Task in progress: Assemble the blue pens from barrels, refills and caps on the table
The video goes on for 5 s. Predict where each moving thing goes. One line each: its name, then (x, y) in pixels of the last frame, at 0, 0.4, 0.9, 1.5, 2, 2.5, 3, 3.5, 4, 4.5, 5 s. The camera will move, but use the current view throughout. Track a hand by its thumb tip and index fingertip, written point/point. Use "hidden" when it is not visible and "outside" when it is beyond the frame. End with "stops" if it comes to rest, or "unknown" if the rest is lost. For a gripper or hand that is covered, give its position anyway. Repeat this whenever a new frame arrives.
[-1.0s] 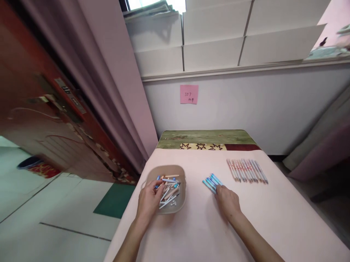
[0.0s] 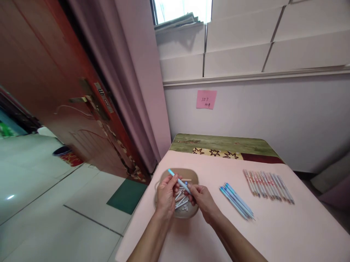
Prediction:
light blue pen with turquoise top: (181, 183) (181, 181) (177, 178) (191, 181) (192, 173) hidden hidden hidden hidden hidden hidden
light blue pen with turquoise top: hidden hidden hidden (234, 202) (234, 202) (230, 195) (222, 189) (186, 186) (182, 183) (182, 180) (194, 184)
left hand: (179, 175)/(179, 176) (178, 173)/(178, 172) (177, 171)/(177, 172) (170, 174)/(167, 172) (168, 190)/(166, 183) (172, 199)/(175, 201) (184, 182)/(184, 180) (183, 177)/(182, 175) (180, 175)/(180, 177) (177, 173)/(178, 173) (168, 186)/(167, 185)
right hand: (187, 183)/(185, 195) (185, 179)/(178, 191) (181, 182)/(183, 191) (187, 183)/(190, 183) (187, 176)/(188, 179) (231, 198)/(233, 198) (222, 193)/(222, 195) (192, 187)/(185, 196) (185, 188)/(188, 191) (190, 181)/(190, 189) (192, 185)/(191, 186)

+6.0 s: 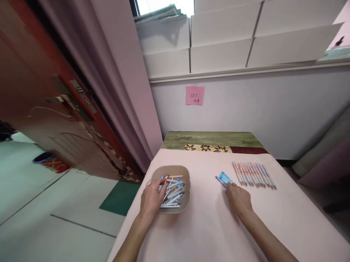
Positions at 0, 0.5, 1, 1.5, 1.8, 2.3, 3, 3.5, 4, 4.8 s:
periwinkle blue pen: (235, 186) (237, 185) (206, 172) (170, 180) (170, 179) (173, 178) (184, 179) (184, 190) (184, 190) hidden
pale blue pen with bright blue top: hidden hidden hidden (228, 187) (228, 187) (228, 187) (228, 187) (231, 187) (233, 186) (167, 181)
left hand: (166, 183)/(168, 183) (175, 183)/(176, 184) (179, 176)/(178, 172) (168, 175)/(168, 174) (167, 175)/(167, 172) (167, 174)/(167, 173) (161, 183)/(159, 177) (158, 185)/(156, 180) (167, 182)/(166, 181) (168, 177)/(167, 175)
right hand: (230, 190)/(229, 190) (237, 182)/(237, 184) (210, 177)/(209, 178) (173, 188)/(177, 190) (174, 182)/(177, 188) (175, 184)/(179, 182) (180, 181)/(180, 182) (204, 171)/(204, 170) (240, 185)/(238, 187) (172, 189)/(173, 191)

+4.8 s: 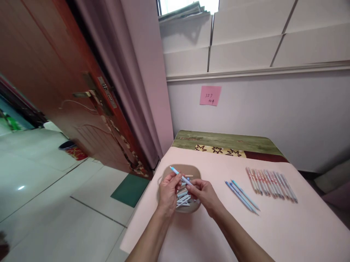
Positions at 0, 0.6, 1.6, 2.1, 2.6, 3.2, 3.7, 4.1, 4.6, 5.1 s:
pale blue pen with bright blue top: (183, 178) (179, 177) (185, 191) hidden hidden hidden hidden hidden hidden hidden
light blue pen with turquoise top: (246, 195) (246, 195) (246, 195) (245, 193) (193, 180) (182, 177) (184, 176) (196, 181) (188, 185) hidden
left hand: (182, 174)/(181, 173) (177, 173)/(175, 172) (173, 181)/(174, 176) (169, 180)/(168, 179) (192, 178)/(190, 175) (180, 173)/(178, 172) (176, 171)/(174, 172) (172, 184)/(173, 183) (173, 180)/(174, 177) (174, 180)/(174, 178)
right hand: (187, 186)/(186, 189) (187, 177)/(186, 187) (197, 176)/(197, 171) (253, 196)/(251, 201) (197, 185)/(195, 192) (190, 178)/(189, 187) (191, 182)/(194, 179) (194, 183)/(194, 183) (198, 175)/(197, 170) (245, 198)/(246, 203)

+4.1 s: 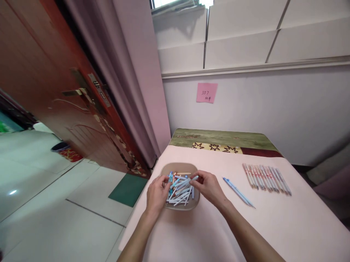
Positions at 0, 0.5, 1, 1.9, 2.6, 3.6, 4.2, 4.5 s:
light blue pen with turquoise top: (193, 179) (185, 183) hidden hidden hidden hidden hidden hidden
periwinkle blue pen: (236, 192) (236, 192) (236, 189) (181, 178) (181, 176) (195, 173) hidden hidden
periwinkle blue pen: (240, 192) (240, 192) (240, 192) (240, 192) (240, 192) (240, 192) (236, 185) (232, 182)
left hand: (170, 182)/(171, 181) (171, 178)/(171, 175) (171, 178)/(171, 177) (182, 174)/(180, 172) (181, 172)/(179, 172) (173, 187)/(172, 186) (169, 179)/(169, 178) (181, 177)/(181, 176)
right hand: (192, 181)/(191, 180) (195, 173)/(195, 167) (242, 193)/(243, 197) (189, 182)/(188, 188) (187, 178)/(188, 183) (192, 174)/(191, 177) (240, 189)/(239, 188) (231, 183)/(231, 184)

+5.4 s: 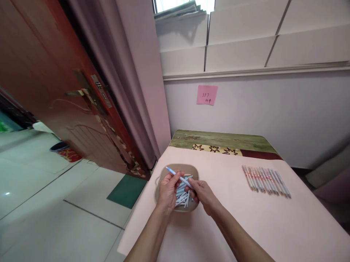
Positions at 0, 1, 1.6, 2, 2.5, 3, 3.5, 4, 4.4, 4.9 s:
periwinkle blue pen: (182, 179) (192, 178) (191, 175) (184, 181) (193, 176) (191, 180) (189, 178) hidden hidden hidden
pale pink pen: (247, 178) (247, 178) (247, 178) (247, 178) (247, 178) (247, 178) (247, 178) (247, 178) (246, 171) (230, 192)
left hand: (181, 173)/(179, 172) (174, 181)/(175, 182) (172, 177)/(173, 176) (184, 182)/(183, 177) (172, 177)/(170, 174) (174, 176)/(172, 167) (178, 195)/(176, 185) (190, 199)/(189, 196) (230, 205)/(228, 200) (233, 192)/(230, 189)
right hand: (188, 178)/(188, 190) (191, 179)/(191, 179) (190, 176)/(188, 177) (187, 186)/(180, 171) (192, 176)/(191, 176) (191, 180)/(188, 179) (212, 180)/(210, 179) (257, 180)/(258, 183) (253, 180)/(252, 180) (241, 196)/(234, 203)

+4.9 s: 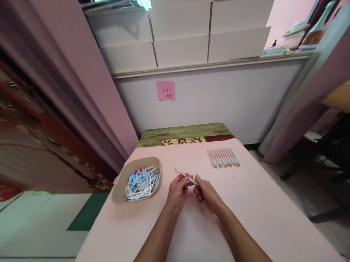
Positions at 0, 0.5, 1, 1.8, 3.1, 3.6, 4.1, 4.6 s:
pale pink pen: (186, 178) (185, 181) (184, 181) (193, 180) (182, 180) (182, 180) hidden hidden
pale pink pen: (211, 159) (211, 159) (211, 159) (211, 159) (210, 157) (199, 159) (176, 183) (174, 183)
pink patterned pen: (213, 159) (213, 159) (213, 159) (213, 159) (213, 159) (201, 155) (204, 161) (204, 161)
left hand: (188, 177)/(188, 175) (186, 177)/(184, 175) (184, 176)/(183, 175) (175, 174)/(176, 177) (168, 179)/(169, 171) (182, 176)/(180, 174) (175, 178)/(175, 179) (172, 178)/(172, 178)
right hand: (194, 178)/(191, 186) (194, 181)/(193, 187) (192, 182)/(193, 185) (198, 182)/(200, 182) (209, 162)/(211, 163) (204, 165)/(205, 167) (181, 183)/(180, 195) (178, 188)/(182, 190)

